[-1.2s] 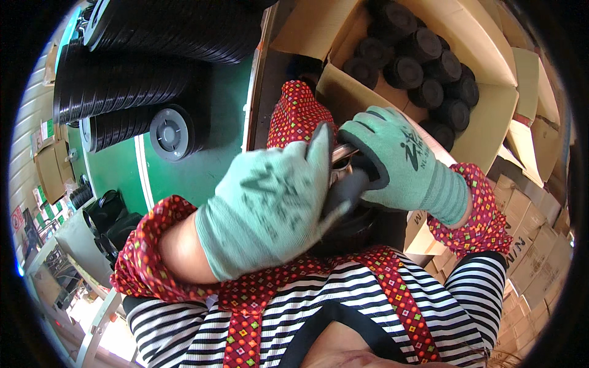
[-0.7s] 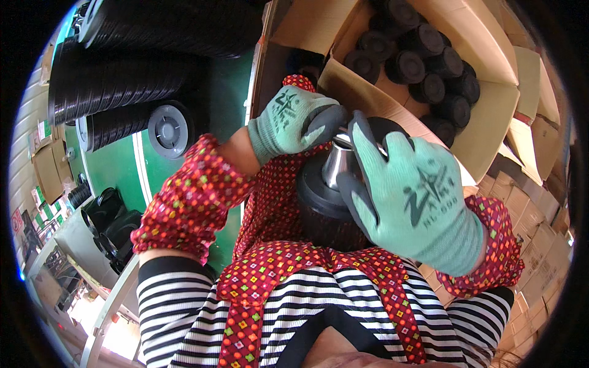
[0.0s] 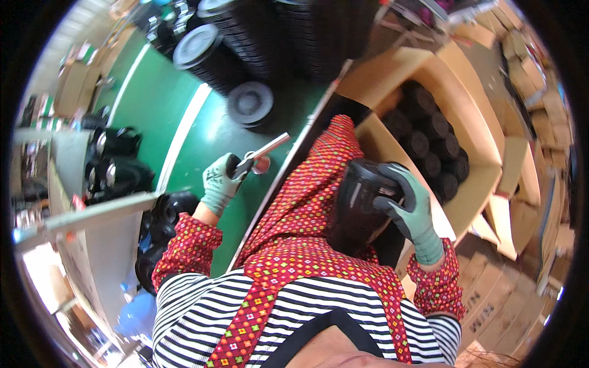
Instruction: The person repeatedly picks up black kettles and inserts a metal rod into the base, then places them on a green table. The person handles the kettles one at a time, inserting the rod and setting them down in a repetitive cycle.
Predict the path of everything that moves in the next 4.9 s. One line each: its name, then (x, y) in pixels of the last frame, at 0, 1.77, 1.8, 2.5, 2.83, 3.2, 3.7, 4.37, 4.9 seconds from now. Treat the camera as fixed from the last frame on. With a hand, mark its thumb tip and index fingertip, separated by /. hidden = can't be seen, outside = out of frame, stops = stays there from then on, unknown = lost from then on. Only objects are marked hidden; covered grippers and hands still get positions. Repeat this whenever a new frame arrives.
metal T-handle rod tool: (262, 155) (235, 174) stops
glossy black kettle: (361, 208) (174, 60) stops
glossy black kettle: hidden (113, 130) (113, 128) (150, 125) (226, 154) (275, 186) (266, 215) (258, 225) (212, 253)
round black plastic base cap: hidden (181, 210) (181, 210) (181, 210) (181, 210) (181, 210) (181, 210) (181, 210) (176, 183)
left hand: (247, 167)/(237, 166) (128, 117)/(116, 125) (128, 117)/(117, 123) (162, 153)/(152, 137) (204, 203)/(183, 180) (251, 195)/(266, 176) (271, 200)/(288, 183) (234, 214)/(243, 195) (200, 229)/(200, 208)
right hand: (374, 205)/(384, 170) (292, 177)/(286, 161) (292, 176)/(287, 161) (199, 135)/(228, 110) (232, 147)/(241, 142) (259, 187)/(257, 167) (227, 204)/(219, 193) (196, 221)/(166, 205) (181, 195)/(173, 180)

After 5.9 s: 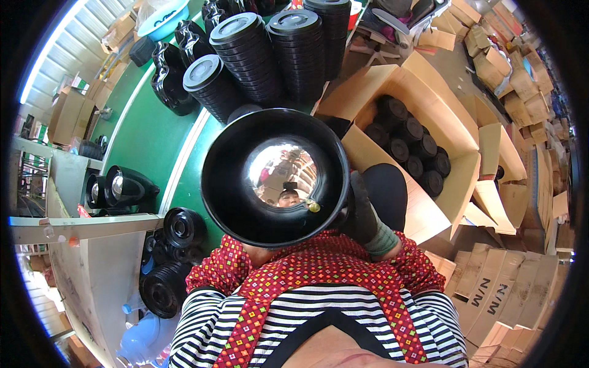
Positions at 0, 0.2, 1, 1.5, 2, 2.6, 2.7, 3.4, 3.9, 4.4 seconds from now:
glossy black kettle: (276, 179) (309, 185) (306, 194) (305, 187) (310, 191) (312, 189) (315, 186) (351, 179) (342, 200) (305, 189)
round black plastic base cap: (344, 179) (364, 175) (358, 182) (366, 178) (370, 190) (369, 184) (372, 179) hidden hidden (350, 192)
left hand: (290, 196)/(302, 178) (293, 188)/(310, 174) (273, 194)/(292, 184) (279, 202)/(264, 164) (271, 191)/(269, 166) (283, 191)/(290, 170) (279, 191)/(286, 159) (326, 234)/(334, 157) (316, 241)/(325, 200) (237, 182)/(264, 171)
right hand: (360, 182)/(323, 172) (367, 175)/(356, 146) (358, 226)/(353, 152) (380, 211)/(365, 133) (386, 195)/(359, 137) (351, 248)/(357, 163) (364, 221)/(367, 144) (343, 190)/(353, 158) (361, 216)/(367, 164) (365, 242)/(362, 157)

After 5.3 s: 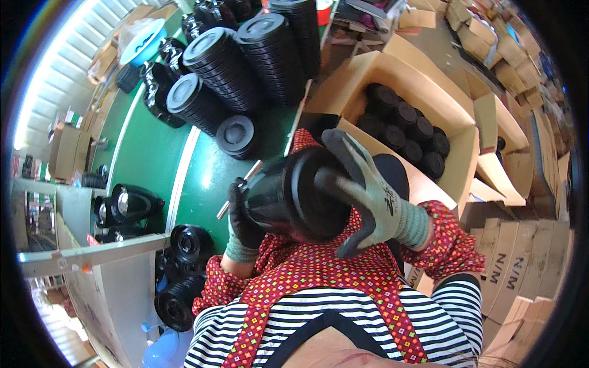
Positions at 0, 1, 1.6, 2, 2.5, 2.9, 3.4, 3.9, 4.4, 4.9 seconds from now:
metal T-handle rod tool: (241, 187) (241, 187) (241, 185) (323, 113) (354, 132) (356, 140) (355, 130) (338, 131) (248, 183) (242, 186)
glossy black kettle: (290, 196) (332, 171) (341, 203) (339, 148) (339, 148) (339, 148) (339, 148) (339, 148) (342, 190) (255, 182)
round black plastic base cap: (318, 194) (376, 158) (339, 174) (346, 155) (332, 162) (332, 171) (350, 166) (352, 163) (353, 165) hidden
left hand: (230, 185)/(255, 173) (296, 183)/(282, 164) (232, 208)/(228, 181) (294, 171)/(304, 125) (401, 179)/(402, 162) (404, 202)/(407, 180) (345, 177)/(347, 184) (316, 145)/(312, 123) (235, 202)/(238, 196) (266, 239)/(240, 197)
right hand: (335, 247)/(321, 170) (377, 145)/(363, 129) (348, 168)/(341, 169) (346, 140)/(330, 110) (353, 156)/(334, 141) (345, 163)/(331, 156) (358, 179)/(350, 154) (346, 144)/(343, 122) (364, 195)/(360, 157) (306, 125)/(288, 138)

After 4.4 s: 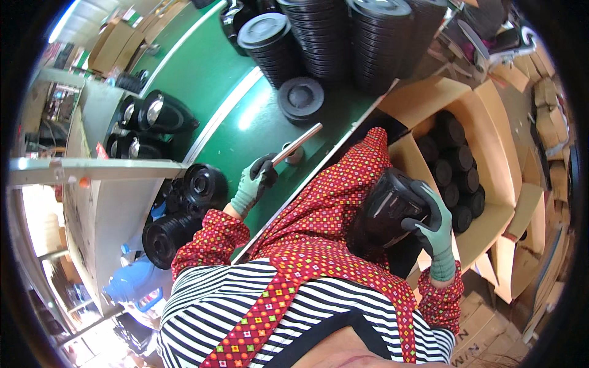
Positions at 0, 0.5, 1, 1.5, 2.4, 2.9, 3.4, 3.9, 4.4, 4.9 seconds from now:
metal T-handle rod tool: (292, 149) (305, 144) stops
glossy black kettle: (387, 213) (315, 167) (203, 41) (216, 19) stops
glossy black kettle: (167, 112) (167, 112) (167, 112) (167, 112) (194, 99) (355, 177) (305, 179) (266, 173) (295, 173) (338, 193)
round black plastic base cap: (301, 97) (301, 97) (301, 97) (301, 97) (301, 97) (301, 97) (301, 97) (309, 97) (323, 155) (400, 208)
left hand: (270, 162)/(275, 156) (289, 223)/(284, 171) (208, 47)/(206, 51) (216, 28)/(205, 37) (195, 126)/(188, 106) (283, 197)/(281, 149) (277, 169)/(290, 143) (232, 171)/(249, 155) (272, 157)/(302, 150) (315, 188)/(327, 165)
right hand: (401, 225)/(416, 186) (388, 132)/(361, 132) (317, 183)/(313, 163) (311, 185)/(305, 168) (316, 148)/(321, 116) (396, 178)/(373, 160) (361, 190)/(343, 167) (290, 113)/(306, 79) (319, 202)/(341, 122) (375, 243)/(407, 170)

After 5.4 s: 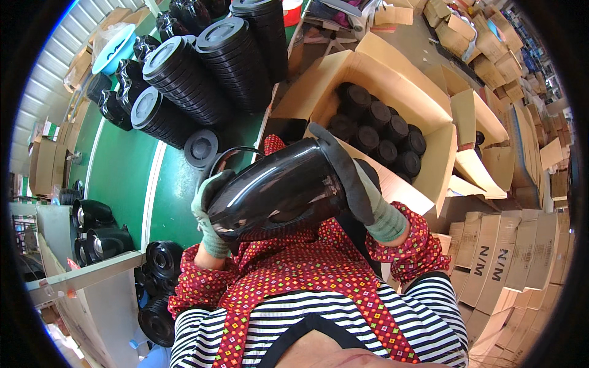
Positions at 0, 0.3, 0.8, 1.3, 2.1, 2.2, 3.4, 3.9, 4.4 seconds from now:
metal T-handle rod tool: (206, 185) (206, 185) (206, 185) (206, 185) (206, 185) (207, 184) (256, 157) (283, 167) (314, 178)
glossy black kettle: (279, 191) (270, 208) (275, 210) (270, 206) (275, 194) (277, 190) (323, 201) stops
round black plastic base cap: (333, 173) (320, 193) (336, 191) (330, 194) (333, 182) (335, 180) (317, 187) (320, 191) (324, 196)
left hand: (243, 195)/(226, 172) (271, 215)/(267, 185) (237, 202)/(227, 180) (238, 205)/(229, 182) (255, 197)/(263, 172) (247, 193)/(253, 169) (234, 203)/(233, 161) (343, 223)/(365, 189) (266, 171)/(279, 209)
right hand: (330, 151)/(317, 129) (314, 232)/(304, 165) (325, 168)/(306, 159) (326, 188)/(317, 146) (332, 215)/(321, 160) (338, 195)/(326, 150) (288, 156)/(266, 128) (300, 175)/(287, 168) (321, 202)/(312, 170)

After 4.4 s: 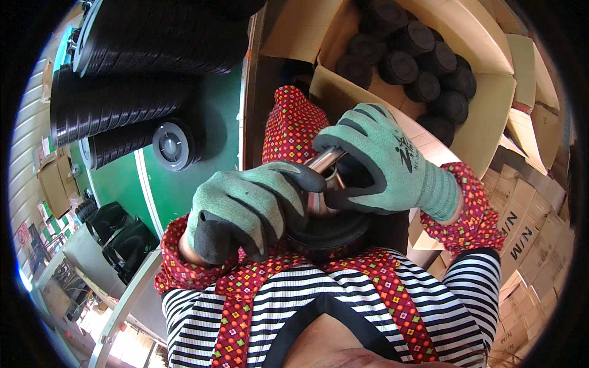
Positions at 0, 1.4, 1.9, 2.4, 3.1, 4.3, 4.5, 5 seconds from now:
metal T-handle rod tool: (319, 170) (227, 140) (201, 176) (201, 176) (201, 176) (201, 176) (201, 176) hidden
glossy black kettle: (331, 241) (320, 192) (267, 149) (108, 163) (99, 131) stops
glossy black kettle: (109, 223) (109, 223) (109, 223) (109, 223) (107, 202) (175, 260) (218, 241) (200, 213)
round black plastic base cap: (329, 223) (339, 145) hidden hidden hidden hidden hidden hidden
round black plastic base cap: (171, 145) (171, 145) (171, 145) (171, 145) (171, 145) (171, 145) (171, 145) (186, 118)
left hand: (225, 260)/(267, 249) (221, 158)/(212, 155) (253, 221)/(204, 188) (123, 170)/(129, 165) (104, 176)/(100, 203) (179, 228)/(147, 219) (203, 207)/(191, 172) (193, 223)/(203, 184)
right hand: (335, 186)/(320, 141) (348, 181)/(344, 129) (324, 76)/(288, 78) (258, 139)/(249, 126) (259, 159)/(245, 146) (235, 195)/(217, 158) (299, 166)/(277, 137) (192, 141)/(182, 101)

